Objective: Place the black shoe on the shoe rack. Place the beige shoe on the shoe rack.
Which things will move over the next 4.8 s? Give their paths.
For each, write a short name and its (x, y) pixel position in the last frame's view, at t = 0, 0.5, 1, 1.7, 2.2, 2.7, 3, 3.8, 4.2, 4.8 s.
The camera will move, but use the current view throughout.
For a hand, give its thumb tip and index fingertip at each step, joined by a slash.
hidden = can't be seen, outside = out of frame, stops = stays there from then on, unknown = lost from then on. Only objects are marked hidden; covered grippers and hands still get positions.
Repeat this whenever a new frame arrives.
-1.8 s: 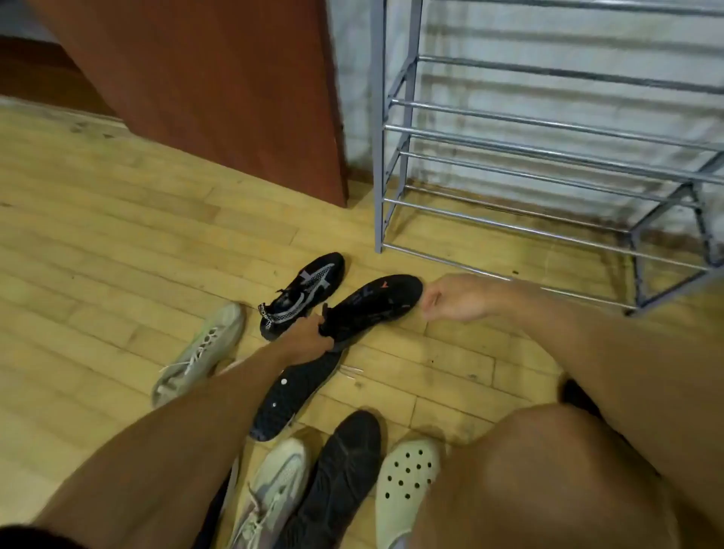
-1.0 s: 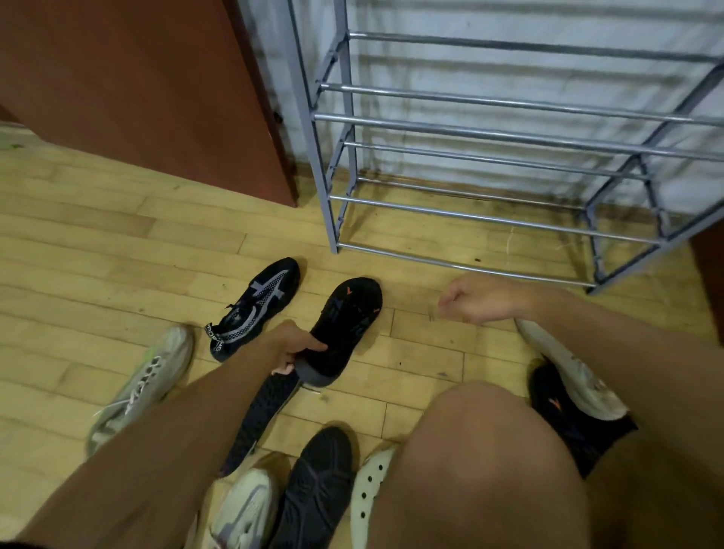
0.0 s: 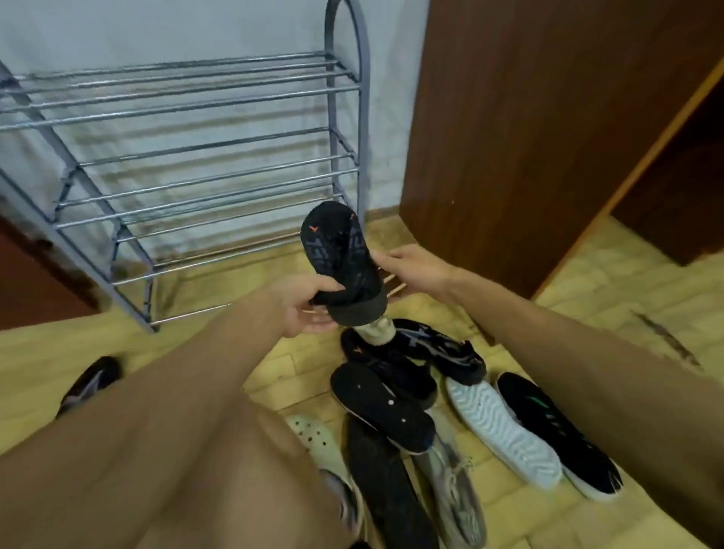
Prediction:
black shoe with orange marks: (342, 263) (356, 315) (335, 328) (307, 314) (290, 268) stops
black shoe with orange marks: (390, 368) (390, 368) (400, 364) (374, 307) (325, 257) (326, 249) stops
beige lace-up shoe: (377, 331) (377, 331) (377, 331) (377, 331) (377, 331) (377, 331) (377, 331) (334, 259) (209, 138) outside
left hand: (345, 295)/(342, 294) (350, 352)/(344, 343) (340, 356)/(331, 351) (322, 341)/(315, 336) (295, 284)/(288, 285) (292, 277)/(288, 280) (293, 275)/(289, 286) (347, 290)/(334, 290) (239, 212)/(230, 203) outside
right hand: (368, 251)/(363, 277) (417, 362)/(419, 371) (420, 379)/(421, 366) (407, 323)/(403, 309) (338, 270)/(343, 265) (345, 259)/(347, 256) (354, 310)/(363, 309) (346, 278)/(346, 274) (232, 197)/(232, 172) outside

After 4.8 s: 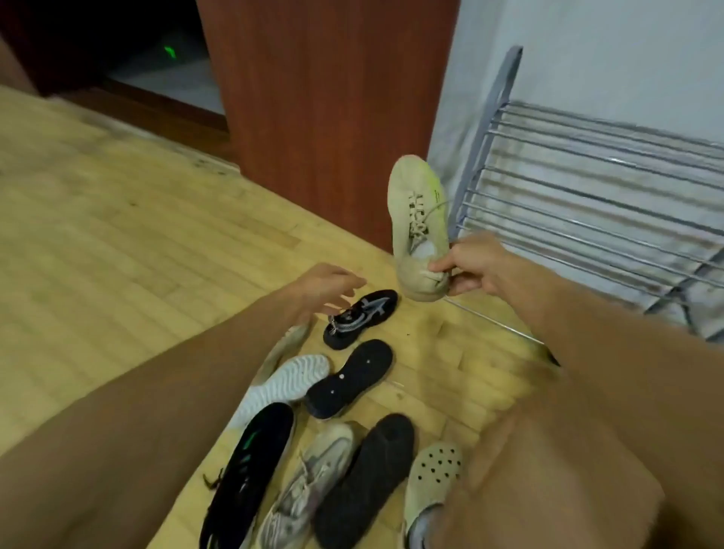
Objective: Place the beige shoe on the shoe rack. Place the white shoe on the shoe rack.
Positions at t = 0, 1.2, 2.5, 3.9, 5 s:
beige lace-up shoe: (419, 229) (359, 377) (506, 301) stops
beige lace-up shoe: (285, 349) (293, 340) (478, 284) stops
white shoe with green heel tab: (350, 378) (350, 378) (350, 378) (350, 378) (375, 387)
left hand: (367, 278)/(363, 283) (286, 359)/(275, 364) (468, 303)/(461, 306) (338, 387)/(335, 386) (360, 406)/(360, 379)
right hand: (424, 272)/(431, 260) (369, 395)/(372, 389) (507, 317)/(510, 318) (381, 350)/(385, 348) (396, 371)/(399, 387)

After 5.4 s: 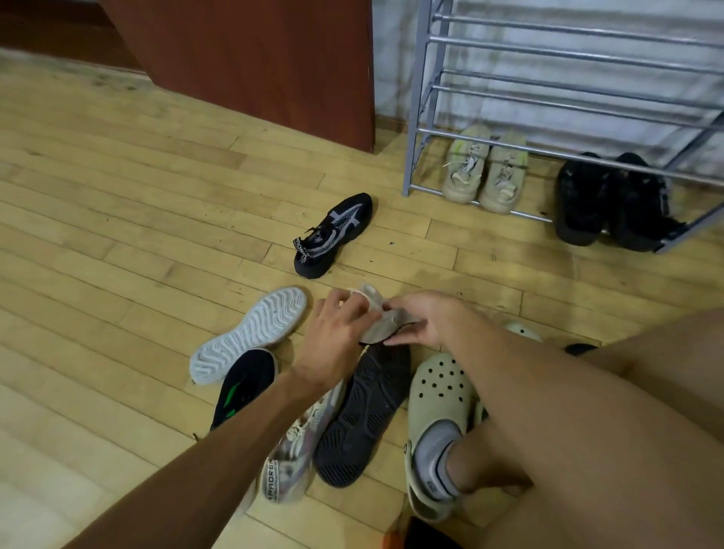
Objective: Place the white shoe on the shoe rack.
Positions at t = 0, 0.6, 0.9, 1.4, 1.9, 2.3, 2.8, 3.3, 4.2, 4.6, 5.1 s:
white shoe with green heel tab: (379, 317) (429, 110) outside outside outside (648, 347) (661, 357) (628, 374) (671, 236) (654, 162) (645, 128)
white shoe with green heel tab: hidden hidden hidden outside outside outside outside outside outside outside (722, 129)
left hand: (357, 340)/(375, 311) (405, 180)/(396, 184) (642, 3)/(563, 16) outside (716, 456)/(714, 450) (667, 395)/(645, 383) (681, 405)/(671, 398) (643, 416)/(627, 408) (660, 288)/(689, 282) (646, 197)/(656, 192) (645, 139)/(643, 142)
right hand: (379, 311)/(383, 311) (433, 155)/(471, 88) outside outside outside (666, 494)/(657, 472) (695, 532)/(707, 485) (676, 495)/(713, 487) outside outside outside

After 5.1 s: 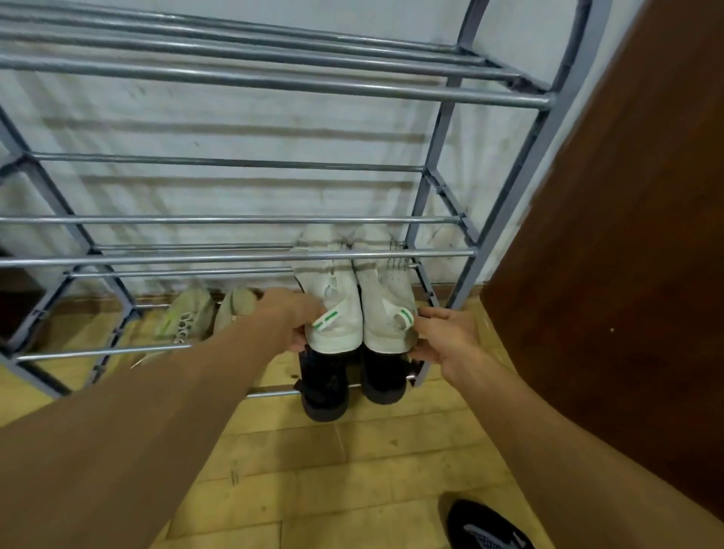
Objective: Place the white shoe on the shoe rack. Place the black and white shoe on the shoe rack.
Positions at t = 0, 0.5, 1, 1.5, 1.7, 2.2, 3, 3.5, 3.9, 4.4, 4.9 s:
black and white patterned shoe: (486, 529) (486, 529) (486, 529) outside outside (433, 519) outside outside outside (70, 492) outside
left hand: (321, 313)/(316, 321) (360, 357)/(335, 361) outside outside outside outside unknown
right hand: (406, 321)/(409, 313) (470, 413)/(462, 399) outside outside outside outside unknown

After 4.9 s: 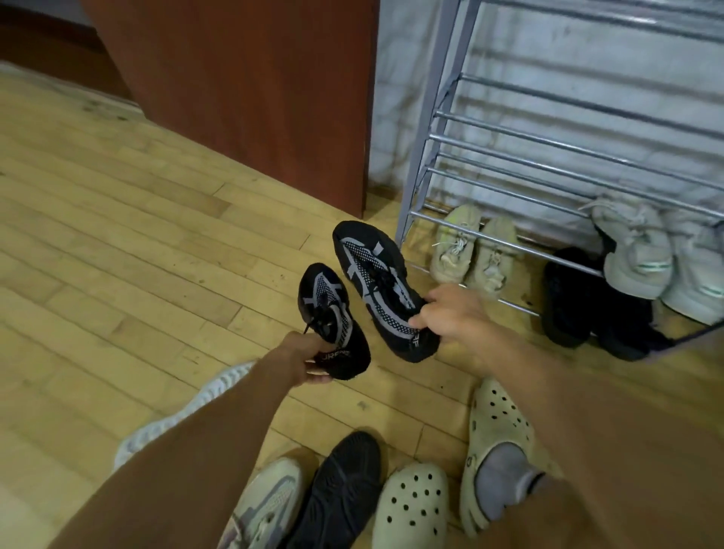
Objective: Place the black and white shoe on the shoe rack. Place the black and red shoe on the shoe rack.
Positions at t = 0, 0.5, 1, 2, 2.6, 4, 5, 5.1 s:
black and white patterned shoe: (385, 290) (528, 254) (549, 212) (534, 200) stops
black and white patterned shoe: (333, 320) (417, 264) (489, 197) (488, 189) stops
black and red shoe: (337, 490) (337, 490) (337, 490) (337, 490) (337, 490) (347, 390) (390, 343) (431, 303)
left hand: (337, 352)/(332, 347) (405, 304)/(409, 298) (489, 208)/(485, 199) (432, 261)/(409, 255) (280, 535)/(275, 515) (341, 438)/(346, 393) (305, 471)/(333, 440) (366, 431)/(388, 419)
right hand: (405, 318)/(416, 314) (541, 292)/(547, 289) (552, 232)/(554, 236) (487, 264)/(489, 267) (306, 455)/(320, 438) (368, 367)/(367, 373) (535, 247)/(501, 273) (595, 250)/(545, 266)

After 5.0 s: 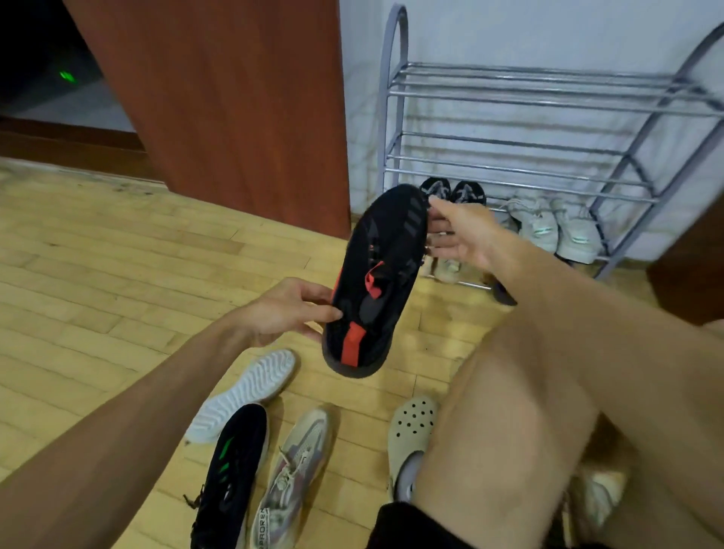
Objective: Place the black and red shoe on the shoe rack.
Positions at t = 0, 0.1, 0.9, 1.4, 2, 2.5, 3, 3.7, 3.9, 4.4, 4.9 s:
black and red shoe: (376, 280) (388, 249) (610, 285) (552, 399) (503, 373) (502, 375) (503, 383) (525, 244) (521, 226) (529, 187) (531, 183)
black and red shoe: hidden hidden (610, 546) (610, 546) (597, 530) (620, 488) (617, 486) (691, 270) (670, 217) (634, 154) (626, 161)
left hand: (338, 315)/(350, 307) (363, 278)/(373, 278) outside (638, 448)/(627, 432) (573, 412)/(556, 400) (565, 412)/(545, 399) (567, 415)/(544, 403) (593, 263)/(575, 259) (583, 223)/(566, 220) (577, 171)/(559, 172) (580, 159)/(567, 168)
right hand: (426, 198)/(419, 217) (442, 190)/(435, 208) outside (664, 516)/(655, 523) (551, 505)/(566, 499) (622, 513)/(645, 500) outside/(616, 536) (683, 322)/(681, 309) (664, 254)/(664, 251) (641, 185)/(638, 180) (655, 187)/(652, 183)

